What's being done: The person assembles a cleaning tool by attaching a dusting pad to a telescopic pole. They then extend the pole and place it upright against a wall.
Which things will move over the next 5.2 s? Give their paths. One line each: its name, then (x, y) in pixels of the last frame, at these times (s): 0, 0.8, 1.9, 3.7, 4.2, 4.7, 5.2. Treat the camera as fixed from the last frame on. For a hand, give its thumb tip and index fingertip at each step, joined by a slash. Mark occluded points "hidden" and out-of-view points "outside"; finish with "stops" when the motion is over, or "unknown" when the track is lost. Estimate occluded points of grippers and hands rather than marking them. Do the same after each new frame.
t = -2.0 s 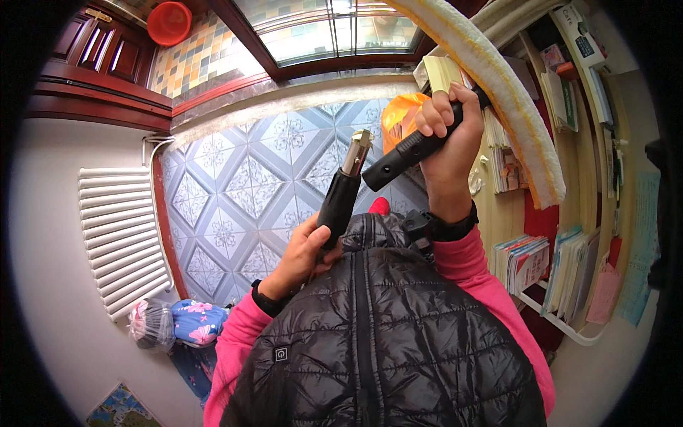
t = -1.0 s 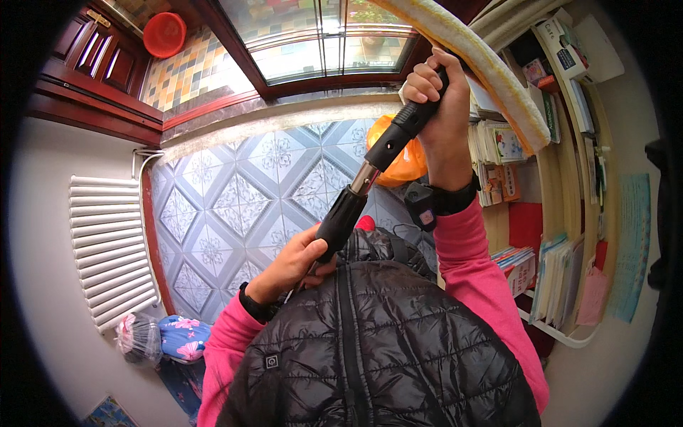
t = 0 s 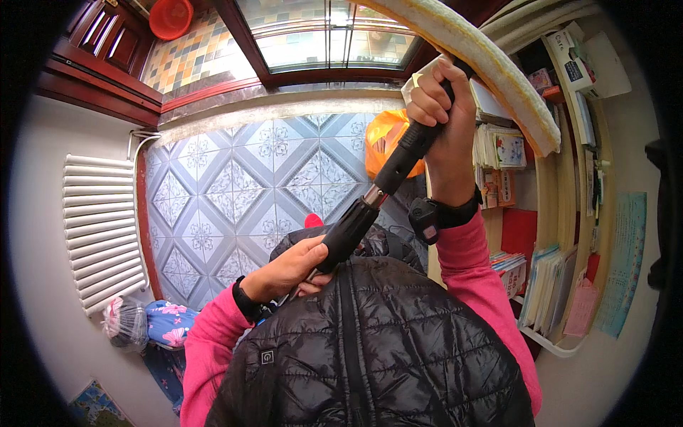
telescopic metal pole with black collar: (346, 236) (340, 232) (333, 245) (365, 205) (372, 208) (357, 194) (347, 173)
white and yellow dusting pad head with black handle: (473, 53) (453, 84) (441, 102) (412, 31) (432, 22) outside outside
left hand: (325, 244)/(353, 253) (353, 199)/(368, 204) (352, 219)/(356, 217) (342, 307)/(337, 303) (348, 310)/(347, 306) (346, 302)/(345, 296) (328, 283)/(317, 282)
right hand: (451, 64)/(450, 84) (419, 89)/(420, 107) (410, 112)/(409, 128) (390, 44)/(393, 51) (419, 33)/(421, 40) (419, 5)/(422, 14) outside

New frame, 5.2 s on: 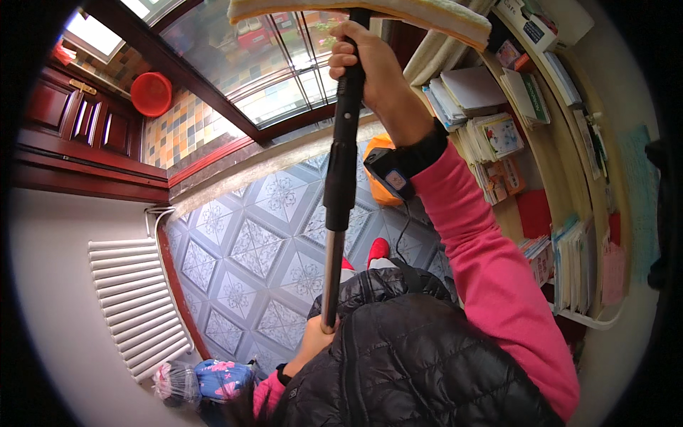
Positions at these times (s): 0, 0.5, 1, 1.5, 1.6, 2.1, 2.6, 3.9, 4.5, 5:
telescopic metal pole with black collar: (337, 222) (297, 194) (295, 205) (290, 209) (288, 214) (313, 212) (319, 230) (299, 260) (293, 265) (300, 300)
white and yellow dusting pad head with black handle: (361, 7) outside outside outside outside outside outside outside (310, 65) (287, 123)
left hand: (343, 325)/(333, 326) (328, 320)/(314, 321) (332, 317)/(318, 320) (312, 315)/(303, 315) (302, 314)/(294, 312) (296, 317)/(287, 318) (304, 319)/(298, 316) (312, 311)/(298, 272) (316, 272)/(308, 255) (306, 248)/(311, 261)
right hand: (333, 26)/(333, 33) (290, 109)/(272, 118) (261, 130)/(274, 143) (256, 137)/(250, 128) (270, 124)/(254, 92) (365, 16)/(306, 34) (339, 20)/(361, 42) (279, 49)/(303, 76) (270, 115)/(288, 135) (264, 159)/(282, 178)

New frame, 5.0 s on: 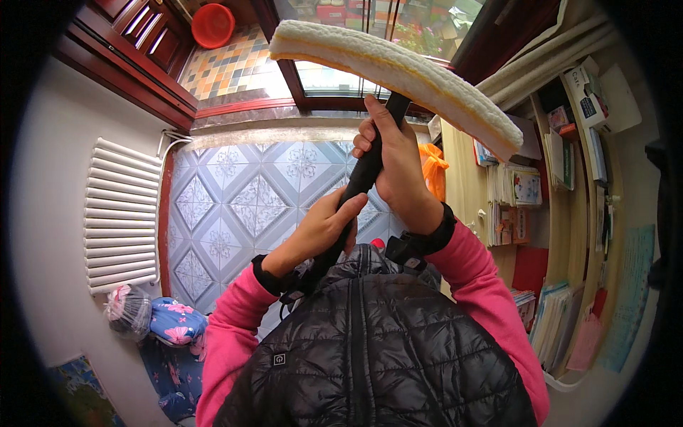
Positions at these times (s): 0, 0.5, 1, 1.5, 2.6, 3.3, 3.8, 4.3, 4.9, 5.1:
telescopic metal pole with black collar: (333, 248) (337, 250) (331, 254) (332, 252) (346, 222) (344, 200) (348, 212) (350, 197) (344, 209) (342, 221)
white and yellow dusting pad head with black handle: (407, 79) (410, 88) (413, 94) (415, 86) (432, 72) (471, 34) (475, 41) (481, 43) (503, 36) (535, 59)
left hand: (362, 197)/(357, 213) (376, 209)/(366, 221) (382, 209)/(367, 213) (375, 218)/(363, 221) (359, 236)/(351, 223) (331, 241)/(320, 243) (332, 269)/(321, 269) (329, 235)/(320, 235) (333, 257)/(320, 260) (330, 261)/(315, 264)
right hand: (372, 98)/(377, 122) (384, 112)/(395, 138) (388, 113)/(398, 135) (390, 121)/(406, 148) (392, 98)/(401, 115) (415, 83)/(403, 90) (442, 82)/(434, 99) (432, 75)/(430, 94) (458, 64)/(462, 82) (480, 71)/(478, 88)

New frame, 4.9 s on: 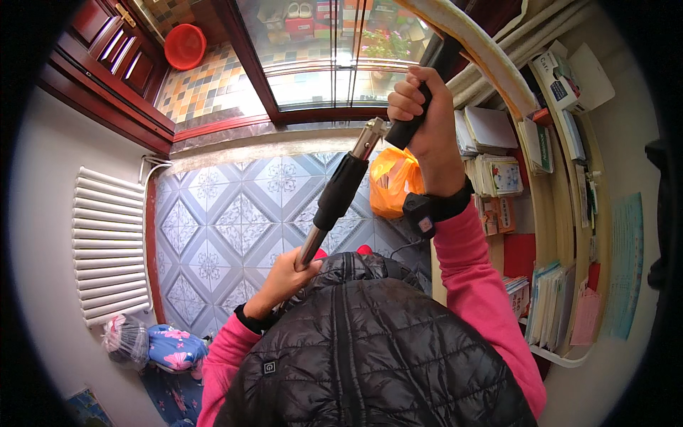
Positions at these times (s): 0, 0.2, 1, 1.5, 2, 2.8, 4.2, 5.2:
telescopic metal pole with black collar: (326, 218) (326, 229) (321, 240) (320, 242) (321, 249) (211, 249) (138, 117) (158, 106)
white and yellow dusting pad head with black handle: (463, 32) (496, 50) (463, 91) (463, 88) (413, 97) (181, 120) (160, 41) (190, 49)
left hand: (321, 265)/(308, 270) (318, 270)/(304, 274) (320, 286)/(307, 287) (319, 287)/(305, 287) (316, 291)/(304, 292) (223, 278)/(219, 287) (133, 131)/(129, 135) (150, 110)/(145, 113)
right hand: (422, 65)/(427, 82) (443, 69)/(443, 85) (402, 128)/(394, 120) (395, 134)/(384, 112) (367, 148)/(359, 134) (179, 166)/(181, 170) (150, 59)/(149, 63) (182, 59)/(180, 64)

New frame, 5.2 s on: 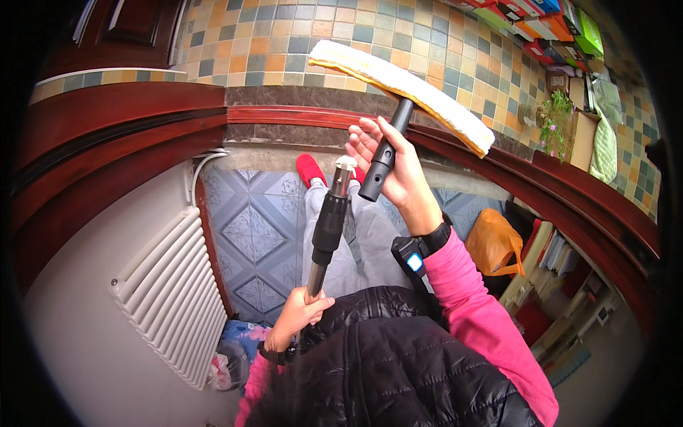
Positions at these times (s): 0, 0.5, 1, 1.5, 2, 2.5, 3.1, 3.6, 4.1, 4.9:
telescopic metal pole with black collar: (322, 252) (331, 249) (341, 249) (334, 242) (338, 238) (338, 240) stops
white and yellow dusting pad head with black handle: (410, 91) (392, 104) (391, 83) (417, 78) (408, 63) (406, 62) (398, 60) (394, 62) (393, 62) (387, 64)
left hand: (333, 300)/(319, 304) (335, 296)/(322, 300) (337, 292)/(324, 297) (335, 284)/(324, 290) (338, 280)/(329, 288) (337, 282)/(326, 287) (336, 284)/(325, 290) stops
right hand: (384, 120)/(364, 123) (395, 101)/(377, 108) (392, 90)/(378, 100) (391, 102)/(387, 113) (375, 119)/(363, 119) (376, 121)/(359, 112) (371, 123)/(354, 114) (369, 127)/(353, 119) (367, 127)/(352, 119) (363, 130)/(348, 123)

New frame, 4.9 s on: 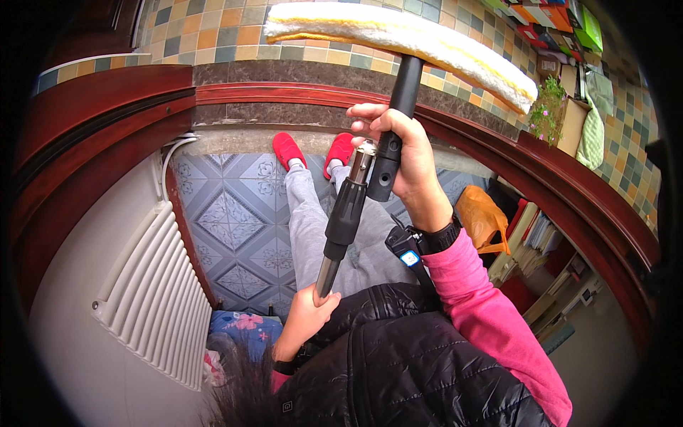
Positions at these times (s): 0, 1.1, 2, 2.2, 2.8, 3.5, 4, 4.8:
telescopic metal pole with black collar: (336, 248) (306, 221) (311, 202) (322, 194) (285, 157) (303, 179) (313, 191) (321, 188)
white and yellow dusting pad head with black handle: (415, 43) (426, 69) (367, 100) (339, 113) (265, 154) (265, 179) (286, 179) (286, 185)
left hand: (338, 294)/(327, 304) (312, 260)/(303, 268) (299, 246)/(287, 242) (311, 241)/(299, 237) (303, 205)/(312, 190) (310, 226)/(310, 222) (323, 245)/(325, 244) (325, 234)/(323, 232)
right hand: (380, 123)/(358, 113) (395, 121)/(386, 121) (350, 158)/(348, 148) (339, 171)/(352, 127) (297, 223)/(294, 216) (299, 122)/(301, 119) (296, 125)/(304, 128) (312, 115)/(310, 121)

